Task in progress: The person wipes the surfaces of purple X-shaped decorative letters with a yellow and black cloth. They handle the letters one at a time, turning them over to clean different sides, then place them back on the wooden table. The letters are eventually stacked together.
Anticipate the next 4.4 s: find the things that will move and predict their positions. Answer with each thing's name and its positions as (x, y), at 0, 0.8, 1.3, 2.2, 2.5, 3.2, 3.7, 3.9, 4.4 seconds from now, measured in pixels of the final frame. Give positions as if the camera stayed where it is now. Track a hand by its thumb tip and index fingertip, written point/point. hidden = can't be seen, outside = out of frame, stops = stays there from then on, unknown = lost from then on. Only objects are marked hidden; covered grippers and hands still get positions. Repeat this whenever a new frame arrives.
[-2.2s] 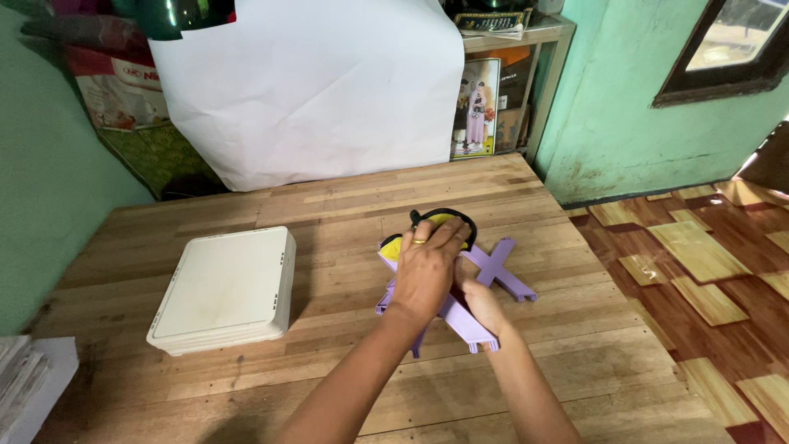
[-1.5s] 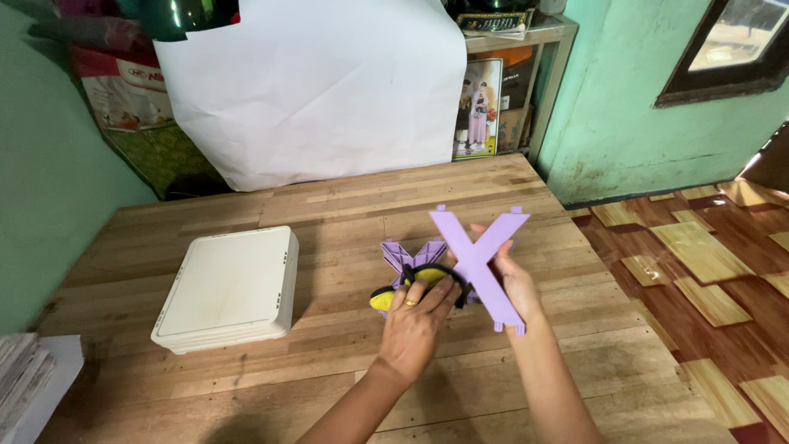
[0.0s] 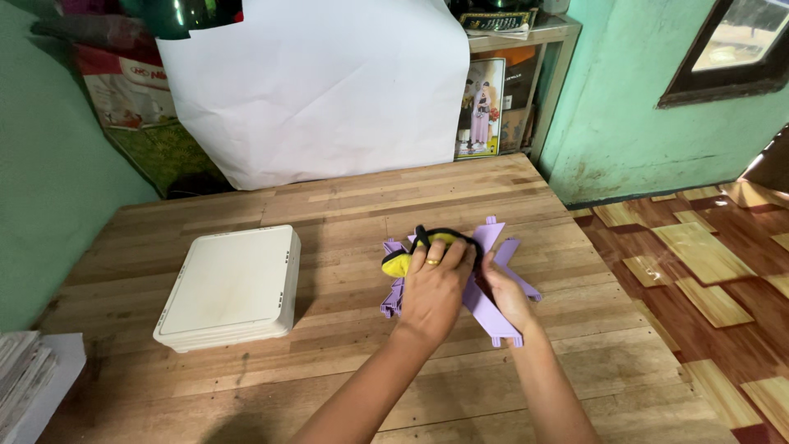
yellow and black cloth: (428, 249) (433, 243) (414, 303) (412, 318) (379, 349) (380, 349) (380, 349) (389, 349) (409, 350)
purple X-shaped piece: (466, 279) (466, 287) (485, 263) (424, 247) (422, 259) (415, 273) stops
left hand: (459, 274)/(469, 246) (467, 268)/(477, 240) (445, 325)/(455, 297) (435, 302)/(413, 293) (398, 301)/(373, 311) (392, 310)/(378, 298) (385, 308)/(369, 300) (378, 304)/(369, 304) (401, 305)/(398, 307)
right hand: (489, 253)/(462, 251) (482, 259)/(461, 251) (524, 241)/(491, 223) (431, 284)/(449, 249) (437, 287)/(443, 261) (431, 295)/(436, 272) (474, 271)/(486, 257) (509, 291)/(526, 277) (533, 280)/(544, 271)

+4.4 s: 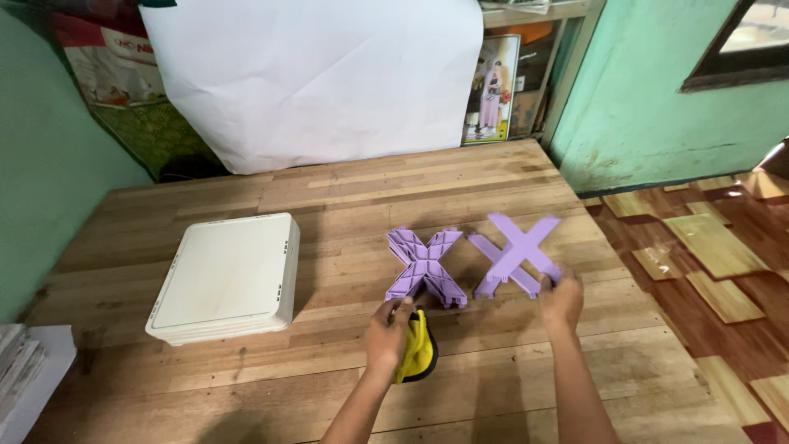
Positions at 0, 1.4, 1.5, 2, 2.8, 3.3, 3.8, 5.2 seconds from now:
yellow and black cloth: (415, 348) (421, 241) (431, 255) (456, 292) (426, 254) (456, 309) (447, 241) (435, 276)
purple X-shaped piece: (523, 247) (476, 271) (481, 270) (487, 259) (479, 266) (484, 268) (464, 294) (481, 280)
left hand: (409, 301)/(404, 302) (440, 249)/(453, 219) (455, 271)/(475, 245) (482, 324)/(510, 298) (450, 256)/(466, 231) (475, 345)/(507, 320) (482, 258)/(498, 229) (459, 299)/(480, 270)
right hand: (546, 274)/(558, 265) (516, 251)/(465, 246) (519, 245)/(466, 243) (527, 242)/(471, 242) (519, 244)/(469, 238) (526, 242)/(474, 225) (483, 261)/(453, 256) (510, 252)/(462, 239)

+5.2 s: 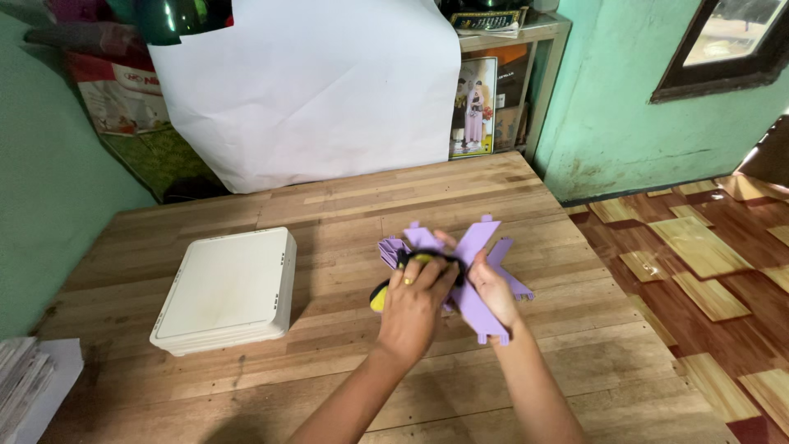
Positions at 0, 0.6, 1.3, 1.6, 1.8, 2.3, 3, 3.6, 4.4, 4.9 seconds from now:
yellow and black cloth: (414, 273) (381, 260) (458, 319) (426, 330) (402, 327) (359, 320) (368, 326) (379, 344) (408, 323) (373, 339)
purple X-shaped piece: (456, 275) (440, 274) (462, 264) (441, 257) (420, 248) (405, 252) (402, 261) stops
purple X-shaped piece: (498, 263) (498, 263) (498, 263) (498, 263) (498, 263) (498, 263) (498, 263) (490, 265) (452, 226) (452, 270)
left hand: (436, 293)/(454, 266) (403, 249)/(410, 224) (471, 333)/(465, 312) (431, 299)/(424, 290) (390, 285)/(391, 285) (381, 290)/(360, 289) (393, 306)/(371, 292) (392, 304)/(370, 291) (405, 274)/(406, 275) (366, 298)/(364, 291)
right hand: (482, 249)/(440, 240) (474, 246)/(425, 234) (490, 243)/(460, 229) (454, 252)/(465, 228) (435, 268)/(456, 234) (425, 282)/(435, 266) (422, 288)/(435, 275) (508, 293)/(520, 275) (470, 277)/(473, 251) (475, 246)/(442, 232)

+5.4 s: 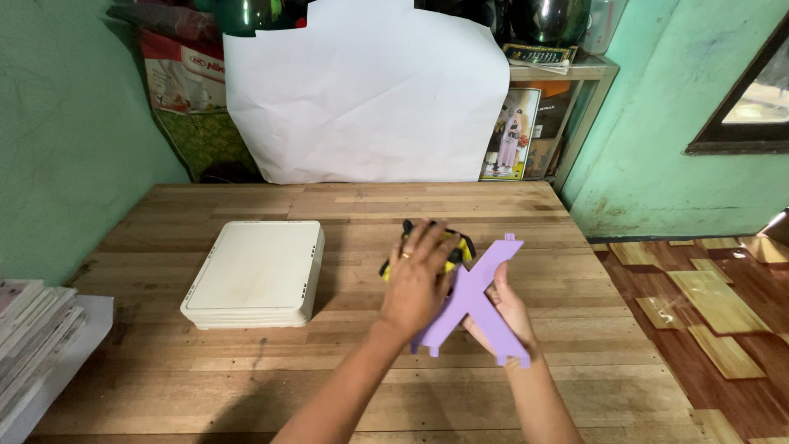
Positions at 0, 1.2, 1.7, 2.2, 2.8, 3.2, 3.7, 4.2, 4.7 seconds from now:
yellow and black cloth: (429, 252) (421, 275) (453, 325) (398, 319) (444, 263) (441, 294) (412, 324) (333, 371) (334, 363)
purple X-shaped piece: (469, 294) (462, 298) (455, 291) (475, 284) (468, 306) (484, 285) (503, 281) (507, 277) (476, 277)
left hand: (451, 269)/(453, 235) (432, 298)/(450, 270) (468, 353)/(502, 335) (418, 344)/(446, 317) (465, 277)/(482, 247) (461, 313)/(484, 288) (430, 342)/(452, 321) (361, 362)/(358, 344) (443, 315)/(440, 303)
right hand: (506, 266)/(468, 267) (489, 265)/(454, 261) (489, 264)/(447, 257) (516, 261)/(477, 248) (489, 272)/(463, 263) (519, 263)/(492, 244) (542, 262)/(516, 248) (522, 255)/(521, 246) (466, 257)/(478, 251)

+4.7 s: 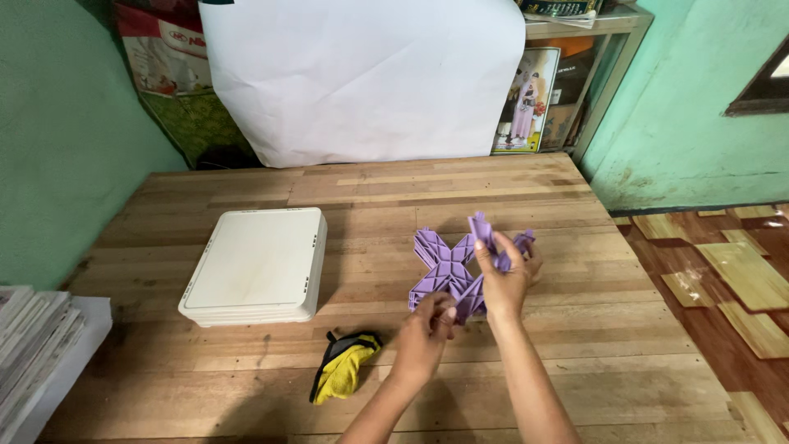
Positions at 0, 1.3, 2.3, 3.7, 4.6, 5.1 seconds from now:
purple X-shaped piece: (488, 266) (447, 265) (454, 279) hidden hidden hidden
stack of purple X-shaped pieces: (445, 270) (449, 254) (453, 259) (455, 262) (461, 263) (466, 258)
left hand: (452, 311)/(449, 297) (434, 270)/(431, 285) (451, 290)/(440, 273) (451, 313)/(451, 298) (444, 323)/(434, 285) (448, 326)/(428, 268)
right hand: (477, 246)/(490, 238) (470, 271)/(473, 281) (458, 293)/(470, 272) (457, 316)/(449, 298) (452, 314)/(457, 286) (455, 313)/(458, 287)

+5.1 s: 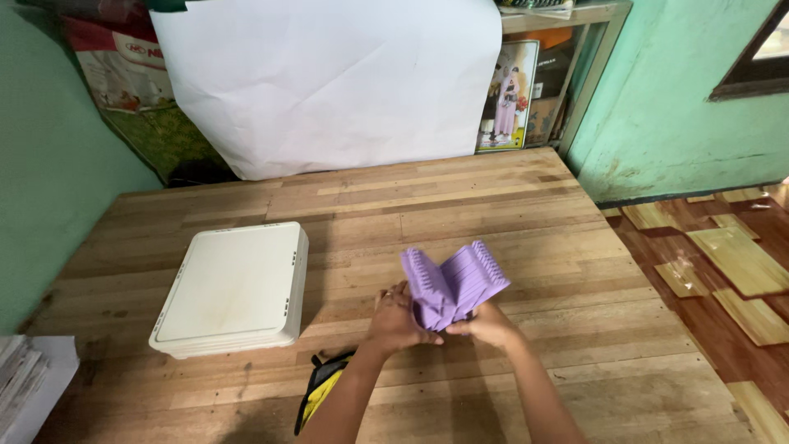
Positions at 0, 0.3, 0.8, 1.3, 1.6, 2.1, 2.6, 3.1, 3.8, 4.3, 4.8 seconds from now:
yellow and black cloth: (320, 388) (320, 388) (320, 388) (320, 388) (320, 388) (320, 388) (320, 388) (320, 388) (320, 388) (315, 397) (482, 285)
stack of purple X-shaped pieces: (449, 290) (454, 264) (488, 274) (490, 306) (479, 315) (458, 293) (452, 294) (456, 288) (457, 292) (458, 292) (467, 290)
left hand: (440, 347)/(416, 285) (451, 320)/(412, 273) (482, 331)/(445, 270) (471, 329)/(452, 279) (473, 339)/(441, 279) (464, 326)/(441, 280) (458, 339)/(456, 308) (457, 328)/(454, 306) (440, 344)/(426, 293) (384, 350)/(353, 318) (432, 295)/(444, 254)
right hand: (448, 331)/(449, 301) (444, 309)/(465, 264) (470, 284)/(476, 274) (498, 311)/(488, 296) (492, 322)/(472, 307) (490, 303)/(485, 278) (457, 332)/(460, 308) (450, 326)/(452, 309) (457, 337)/(468, 305) (457, 318)/(464, 291) (460, 317)/(465, 287)

